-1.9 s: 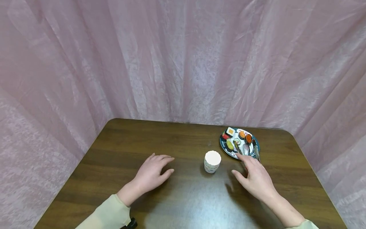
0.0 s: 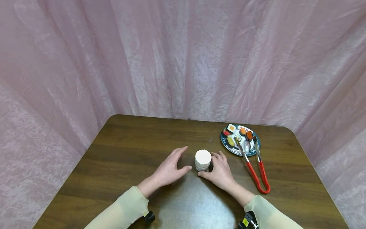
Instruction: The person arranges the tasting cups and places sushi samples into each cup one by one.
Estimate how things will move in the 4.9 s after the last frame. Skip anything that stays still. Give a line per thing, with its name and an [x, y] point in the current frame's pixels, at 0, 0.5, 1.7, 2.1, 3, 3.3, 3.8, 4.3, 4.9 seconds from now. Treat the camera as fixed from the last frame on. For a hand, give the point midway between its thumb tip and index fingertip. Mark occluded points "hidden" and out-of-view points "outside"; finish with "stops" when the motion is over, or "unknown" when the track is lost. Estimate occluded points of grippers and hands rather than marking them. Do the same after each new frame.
white patterned paper cup: [203, 158] [203, 158] [203, 158] [203, 157] [153, 124] [151, 128] stops
left hand: [187, 156] [197, 157] [201, 156] [201, 154] [152, 125] [149, 128] [150, 129] [146, 122] [149, 119]

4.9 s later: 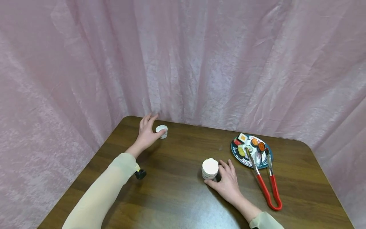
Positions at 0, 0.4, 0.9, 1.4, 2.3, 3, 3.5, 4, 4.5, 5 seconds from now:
left hand: [161, 122] [173, 129] [194, 150] [205, 162] [208, 166] [207, 164] stops

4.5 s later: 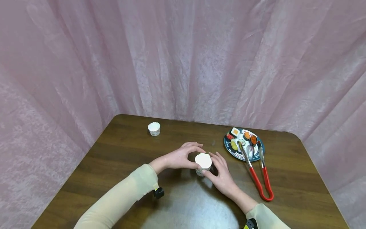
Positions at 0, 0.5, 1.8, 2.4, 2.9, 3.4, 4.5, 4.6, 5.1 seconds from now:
green paper cup: [203, 162] [203, 161] [198, 147] [183, 135] [175, 130] [172, 131] [169, 130] stops
left hand: [201, 160] [201, 158] [196, 146] [181, 133] [173, 129] [170, 129] [168, 129] [168, 129] [168, 122]
right hand: [202, 164] [202, 164] [200, 169] stops

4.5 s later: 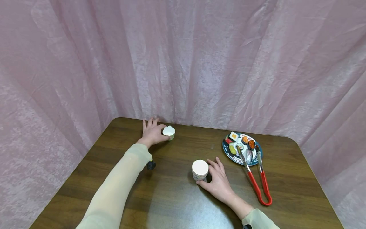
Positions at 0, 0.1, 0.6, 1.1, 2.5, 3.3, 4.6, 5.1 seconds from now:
left hand: [167, 132] [167, 132] [167, 126] [179, 138] [199, 167] stops

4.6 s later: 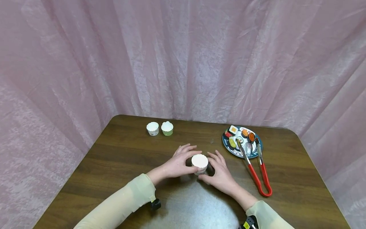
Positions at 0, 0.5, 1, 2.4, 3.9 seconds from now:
white patterned paper cup: [200, 162] [200, 162] [200, 162] [200, 158] [185, 128]
left hand: [199, 160] [199, 159] [199, 160] [199, 157] [184, 126]

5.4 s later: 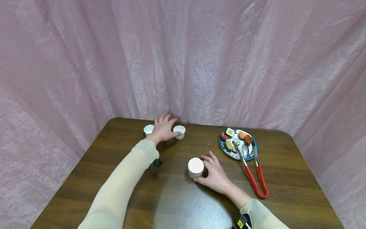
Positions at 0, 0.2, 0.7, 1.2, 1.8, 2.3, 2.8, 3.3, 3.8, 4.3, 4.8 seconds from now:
white paper cup: [196, 166] [196, 166] [196, 166] [197, 165] [197, 166] [196, 166] [197, 166] [196, 165] [196, 161] [193, 150] [190, 132]
left hand: [177, 125] [179, 122] [188, 131] [190, 158] [193, 166] [193, 166] [194, 166] [194, 164] [193, 161] [190, 150] [188, 132]

